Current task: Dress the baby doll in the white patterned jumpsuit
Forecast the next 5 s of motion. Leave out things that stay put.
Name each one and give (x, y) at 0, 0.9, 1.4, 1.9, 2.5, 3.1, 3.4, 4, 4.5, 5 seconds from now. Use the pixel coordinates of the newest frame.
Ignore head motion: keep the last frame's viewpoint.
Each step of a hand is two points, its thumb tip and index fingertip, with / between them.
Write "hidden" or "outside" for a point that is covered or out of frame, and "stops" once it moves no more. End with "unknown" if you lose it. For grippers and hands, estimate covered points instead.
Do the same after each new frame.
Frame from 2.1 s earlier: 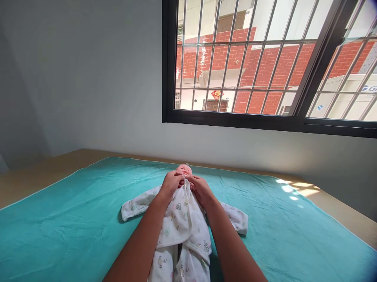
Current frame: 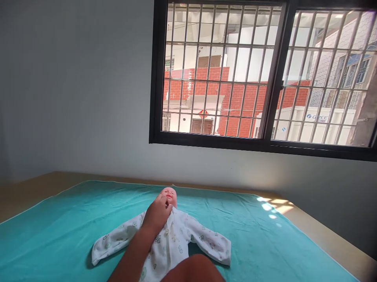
white patterned baby jumpsuit: (170, 244) (168, 244) (169, 242) (160, 258) stops
left hand: (169, 204)/(168, 207) (168, 203)/(171, 208) (167, 207)/(166, 211) (166, 204)/(168, 207) (161, 207)/(163, 207) (166, 218)/(166, 222) (166, 210)/(164, 215) (167, 210)/(164, 214) (163, 206)/(159, 210) (167, 208)/(163, 212)

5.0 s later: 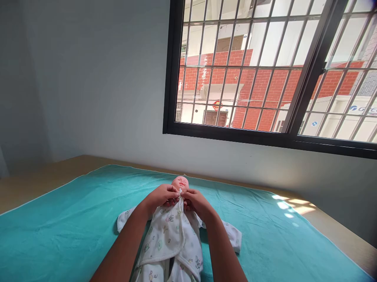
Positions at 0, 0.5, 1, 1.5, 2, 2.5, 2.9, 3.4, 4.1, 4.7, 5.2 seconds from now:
left hand: (181, 195)/(178, 198) (182, 196)/(179, 197) (183, 197)/(179, 196) (181, 203)/(179, 194) (178, 203)/(179, 194) (175, 193)/(177, 191) (178, 193)/(180, 194) (179, 189)/(179, 191) (179, 192)/(179, 191) (177, 194)/(178, 189) (177, 194)/(181, 194)
right hand: (180, 194)/(180, 199) (182, 191)/(180, 198) (180, 198)/(180, 198) (177, 203)/(179, 200) (181, 200)/(181, 197) (183, 189)/(183, 190) (178, 192)/(182, 198) (182, 191)/(180, 194) (181, 193)/(180, 193) (181, 192)/(180, 192) (178, 194)/(180, 197)

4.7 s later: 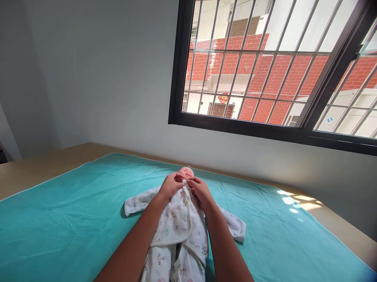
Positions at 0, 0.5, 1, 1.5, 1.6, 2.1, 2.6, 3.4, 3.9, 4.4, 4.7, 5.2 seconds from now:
white patterned baby jumpsuit: (181, 223) (181, 224) (181, 224) (182, 224) (182, 224) (182, 225) (182, 224) (179, 225) (180, 224) (179, 235) (178, 232) (180, 230)
left hand: (184, 184)/(185, 179) (183, 184)/(187, 185) (186, 185)/(184, 190) (185, 185)/(185, 189) (185, 183)/(186, 187) (187, 186)/(184, 181) (184, 186)/(185, 180) (181, 183)/(185, 185) (177, 185)/(185, 184) (187, 211)/(187, 203) (186, 213)/(186, 206) (185, 208)/(186, 204)
right hand: (187, 183)/(186, 182) (185, 184)/(186, 187) (187, 184)/(187, 186) (188, 186)/(188, 187) (188, 186)/(187, 186) (186, 187)/(187, 186) (186, 186)/(186, 184) (185, 184)/(188, 187) (195, 194)/(194, 193) (184, 246)/(181, 220) (195, 246)/(181, 230) (210, 231)/(207, 237)

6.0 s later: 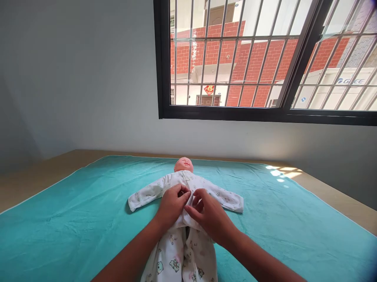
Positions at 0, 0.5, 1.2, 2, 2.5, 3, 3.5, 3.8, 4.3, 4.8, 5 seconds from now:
left hand: (190, 192)/(191, 196) (191, 191)/(190, 191) (190, 190)/(188, 191) (192, 193)/(190, 191) (191, 194)/(191, 188) (190, 193)/(191, 192) (188, 193)/(188, 195) (188, 193)/(187, 197) (187, 191)/(186, 199) (189, 196)/(191, 193) (191, 197)/(197, 193)
right hand: (186, 206)/(192, 201) (193, 194)/(195, 202) (190, 197)/(188, 195) (193, 195)/(188, 194) (192, 197)/(188, 196) (193, 197)/(188, 196) (192, 198)/(187, 197) (192, 196)/(189, 190) (193, 198)/(191, 199) (193, 199)/(192, 203) (193, 199)/(192, 202)

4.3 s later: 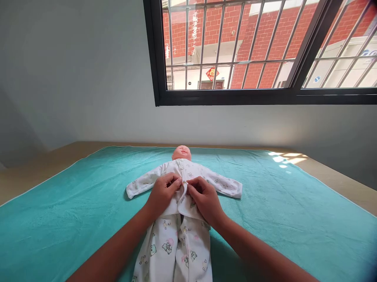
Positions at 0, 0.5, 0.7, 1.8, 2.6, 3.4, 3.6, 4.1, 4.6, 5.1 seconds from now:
left hand: (182, 180)/(182, 188) (184, 185)/(187, 182) (186, 185)/(193, 182) (135, 180)/(136, 184) (132, 181)/(129, 181) (118, 182)/(115, 181) (118, 182)/(115, 181) (127, 187)/(126, 186) (122, 186)/(123, 185) (164, 216)/(161, 214)
right hand: (188, 187)/(186, 187) (188, 187)/(187, 191) (189, 188)/(187, 191) (229, 182)/(228, 179) (234, 182)/(234, 181) (245, 176)/(245, 176) (246, 176)/(245, 176) (241, 178)/(241, 181) (244, 176)/(244, 176) (196, 220)/(192, 214)

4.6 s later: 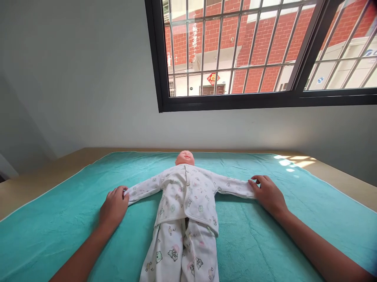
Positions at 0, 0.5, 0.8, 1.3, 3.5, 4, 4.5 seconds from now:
white patterned baby jumpsuit: (186, 206) (186, 204) (186, 204) (187, 206) hidden hidden (190, 216)
left hand: (127, 190)/(128, 190) (169, 220)/(166, 219) (164, 224)/(169, 220) (162, 227)/(166, 223) unknown
right hand: (250, 180)/(250, 180) (201, 225)/(198, 219) (205, 225)/(197, 222) (210, 227)/(201, 227) unknown

